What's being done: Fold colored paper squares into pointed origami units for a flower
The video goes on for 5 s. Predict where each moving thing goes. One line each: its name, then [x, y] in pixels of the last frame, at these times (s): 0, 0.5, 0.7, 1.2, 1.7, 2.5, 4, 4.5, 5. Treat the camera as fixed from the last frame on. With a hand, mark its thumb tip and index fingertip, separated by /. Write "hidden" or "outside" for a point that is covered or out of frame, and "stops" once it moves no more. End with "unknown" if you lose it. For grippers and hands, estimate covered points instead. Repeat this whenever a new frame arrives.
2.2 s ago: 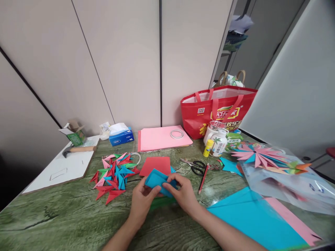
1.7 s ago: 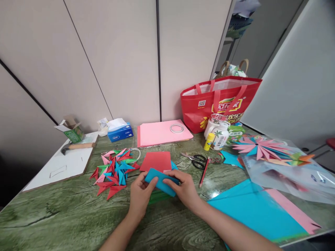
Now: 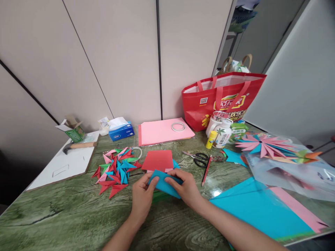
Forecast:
blue paper square: [163, 183] [163, 184] [163, 183] [163, 178] [163, 178] [166, 178] [160, 173] [162, 183] [162, 176]
left hand: [159, 178]/[159, 176] [160, 178]/[163, 172] [159, 179]/[163, 174] [153, 175]/[155, 169] [154, 176]/[155, 170] [156, 178]/[158, 172] [149, 172]/[149, 165] [158, 179]/[161, 174] [165, 184]/[158, 172]
right hand: [166, 178]/[167, 180] [166, 179]/[166, 179] [166, 179]/[167, 175] [171, 172]/[171, 172] [170, 171]/[172, 175] [165, 185]/[169, 168] [166, 182]/[171, 172] [164, 190]/[164, 190] [165, 184]/[165, 184]

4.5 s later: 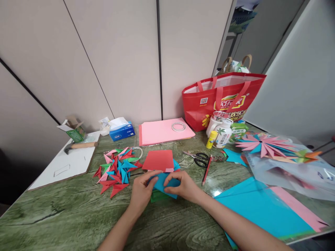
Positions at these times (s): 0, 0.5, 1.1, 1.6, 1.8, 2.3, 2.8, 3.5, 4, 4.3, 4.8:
blue paper square: [163, 183] [163, 176] [165, 176] [167, 176] [166, 178] [164, 174] [165, 175] [159, 166] [161, 171] stops
left hand: [159, 178]/[162, 173] [166, 183]/[159, 171] [164, 181]/[164, 180] [159, 176]/[160, 172] [161, 179]/[157, 162] [159, 179]/[162, 169] [162, 180]/[162, 168] [153, 173]/[149, 161] [159, 179]/[155, 162] [154, 177]/[154, 162] [156, 174]/[154, 163]
right hand: [165, 190]/[165, 189] [166, 183]/[166, 183] [169, 183]/[167, 182] [171, 182]/[168, 177] [170, 186]/[168, 178] [170, 174]/[170, 170] [168, 182]/[170, 169] [174, 169]/[180, 164] [168, 178]/[175, 170] [168, 178]/[171, 172] [169, 176]/[170, 169]

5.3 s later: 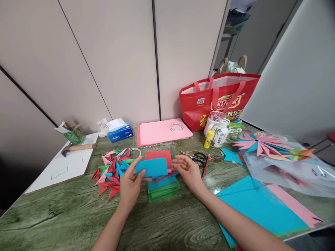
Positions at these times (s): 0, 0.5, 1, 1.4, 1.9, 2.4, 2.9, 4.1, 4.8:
blue paper square: [152, 167] [164, 187] [159, 177] [161, 178] [161, 181] [162, 178] [164, 186] [165, 189] [165, 192]
left hand: [147, 170]/[141, 156] [155, 176]/[149, 160] [160, 181]/[157, 171] [154, 174]/[156, 176] [159, 179]/[161, 177] [151, 183]/[163, 173] [161, 180]/[158, 168] [158, 177]/[158, 177] [158, 178]/[159, 178]
right hand: [174, 165]/[176, 159] [166, 178]/[161, 182] [163, 194]/[166, 179] [164, 179]/[163, 172] [165, 178]/[166, 180] [171, 167]/[167, 167] [164, 181]/[165, 175] [163, 181]/[164, 179] [165, 177]/[168, 183]

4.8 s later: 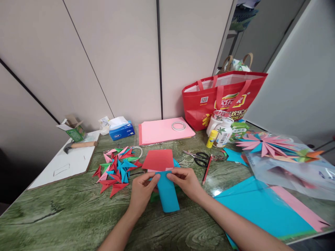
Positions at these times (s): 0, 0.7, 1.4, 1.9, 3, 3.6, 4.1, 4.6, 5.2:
blue paper square: [167, 191] [169, 190] [169, 188] [167, 188] [168, 198] [169, 196] [166, 192] [168, 190] [178, 167]
left hand: [160, 177]/[161, 177] [167, 182]/[169, 181] [169, 182]/[170, 188] [169, 183]/[173, 183] [169, 192]/[160, 201] [174, 195]/[165, 204] [169, 186]/[169, 193] [166, 182]/[164, 192] [155, 173]/[157, 172]
right hand: [168, 176]/[170, 182] [169, 173]/[174, 180] [170, 171]/[175, 179] [170, 171]/[175, 178] [166, 190]/[160, 179] [173, 172]/[168, 171] [167, 181]/[165, 185] [168, 181]/[166, 176] [182, 158]/[180, 157]

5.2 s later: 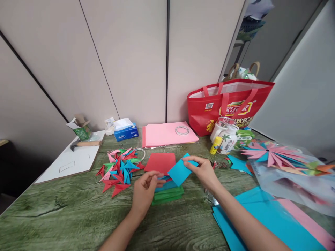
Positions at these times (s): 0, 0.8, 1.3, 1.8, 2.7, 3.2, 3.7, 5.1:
blue paper square: [181, 171] [169, 180] [169, 178] [168, 174] [166, 174] [167, 175] [167, 174] [170, 174]
left hand: [158, 175]/[161, 175] [161, 179]/[160, 167] [158, 177]/[163, 175] [160, 192]/[172, 178] [165, 180]/[149, 159] [164, 179]/[162, 175] [165, 180]/[162, 178] [165, 181]/[162, 187]
right hand: [185, 162]/[184, 160] [172, 180]/[174, 158] [177, 172]/[172, 172] [178, 170]/[174, 170] [174, 177]/[170, 175] [172, 181]/[179, 156] [166, 187]/[168, 183] [168, 185]/[173, 184]

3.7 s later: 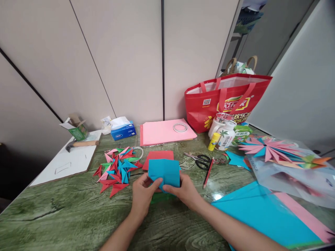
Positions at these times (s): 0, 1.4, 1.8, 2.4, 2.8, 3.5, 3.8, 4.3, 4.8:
blue paper square: [164, 173] [168, 173] [167, 172] [166, 173] [164, 172] [163, 174] [163, 175] [165, 173] [158, 169]
left hand: [162, 179]/[159, 177] [163, 180]/[160, 186] [163, 180]/[164, 182] [164, 182]/[165, 185] [161, 179]/[162, 181] [158, 174]/[156, 179] [160, 176]/[159, 184] [159, 174]/[151, 161] [156, 175]/[157, 172]
right hand: [163, 187]/[166, 182] [165, 184]/[171, 183] [167, 184]/[171, 180] [166, 187]/[169, 181] [169, 186]/[167, 178] [169, 176]/[170, 167] [168, 179]/[170, 168] [173, 173]/[175, 167] [170, 177]/[164, 177]

